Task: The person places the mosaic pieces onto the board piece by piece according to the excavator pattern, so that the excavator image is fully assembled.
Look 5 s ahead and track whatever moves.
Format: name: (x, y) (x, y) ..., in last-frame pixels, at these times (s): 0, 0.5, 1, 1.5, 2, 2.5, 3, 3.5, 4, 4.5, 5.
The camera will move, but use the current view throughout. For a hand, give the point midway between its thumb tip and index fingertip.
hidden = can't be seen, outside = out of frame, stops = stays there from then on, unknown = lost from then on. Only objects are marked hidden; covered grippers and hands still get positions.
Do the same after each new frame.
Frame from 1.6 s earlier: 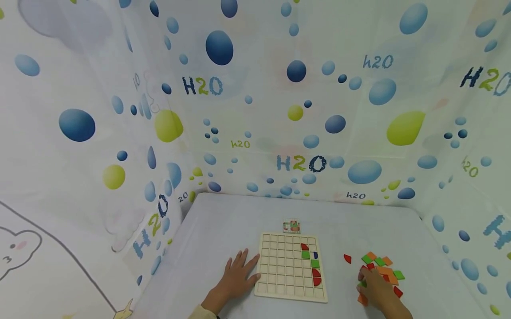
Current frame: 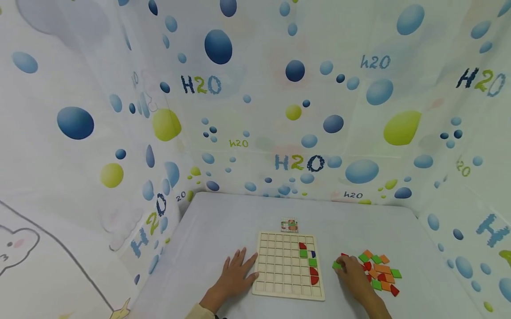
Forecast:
green square tile: (338, 266) (314, 255) (303, 261) stops
green square tile: (364, 258) (364, 258) (364, 258) (364, 258) (364, 258) (364, 258) (364, 258) (358, 256) (354, 253) (323, 260) (304, 273)
right hand: (329, 267) (306, 254) (295, 265) (295, 265) (296, 264) (314, 259) (359, 259) (353, 257) (348, 253) (316, 261) (296, 274)

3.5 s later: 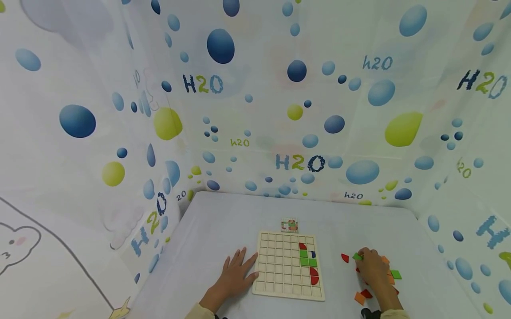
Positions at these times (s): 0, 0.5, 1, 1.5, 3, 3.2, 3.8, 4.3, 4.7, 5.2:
green square tile: (358, 257) (354, 254) (323, 260) (304, 273) stops
right hand: (353, 258) (348, 253) (317, 261) (296, 274) (297, 273) (296, 273) (298, 273) (330, 261) (359, 252) (351, 252)

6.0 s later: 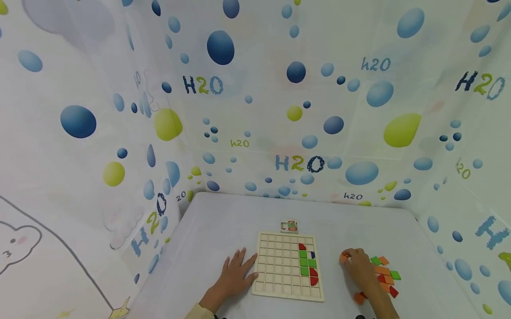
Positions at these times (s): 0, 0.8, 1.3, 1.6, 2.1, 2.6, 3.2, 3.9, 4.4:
orange square tile: (344, 258) (308, 281) stops
orange square tile: (377, 269) (377, 269) (377, 269) (377, 269) (377, 269) (376, 268) (375, 266) (370, 264) (363, 253)
right hand: (337, 258) (298, 284) (297, 283) (296, 283) (314, 272) unknown

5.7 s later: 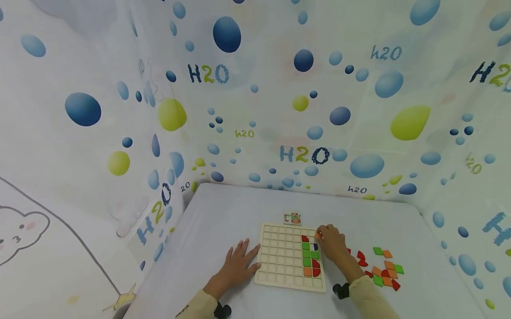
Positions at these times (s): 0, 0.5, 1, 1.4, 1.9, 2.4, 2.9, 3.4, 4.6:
orange square tile: (318, 235) (313, 233) (310, 232) (300, 233) (301, 231) (302, 230) (298, 236) stops
right hand: (311, 235) (306, 233) (301, 232) (292, 234) (294, 230) (293, 229) (290, 237) (290, 240) (345, 250)

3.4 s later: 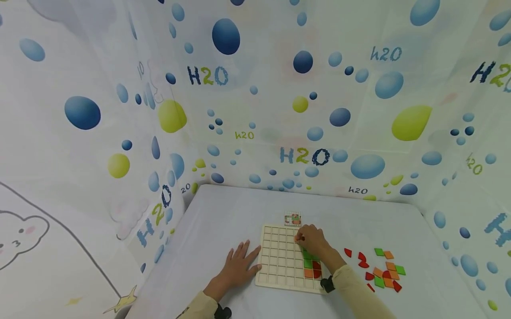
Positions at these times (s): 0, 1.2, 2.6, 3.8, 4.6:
red quarter-circle tile: (348, 253) (353, 250) (340, 251) (322, 242) (301, 244)
right hand: (290, 242) (346, 251) (333, 254) (315, 243) (293, 245)

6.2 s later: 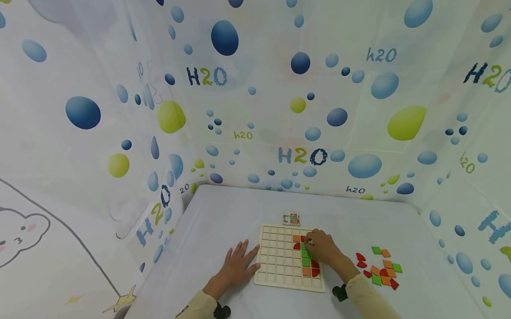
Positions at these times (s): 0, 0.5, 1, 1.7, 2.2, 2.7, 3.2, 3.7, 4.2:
orange square tile: (386, 253) (386, 253) (382, 249) (377, 245) (375, 245) (361, 242) (339, 238) (308, 241) (298, 252)
green square tile: (376, 250) (376, 250) (373, 249) (368, 247) (367, 246) (355, 238) (351, 236) (348, 234) (348, 234)
right hand: (299, 246) (342, 243) (369, 247) (370, 250) (367, 250) (353, 243) (331, 240) (299, 243) (289, 252)

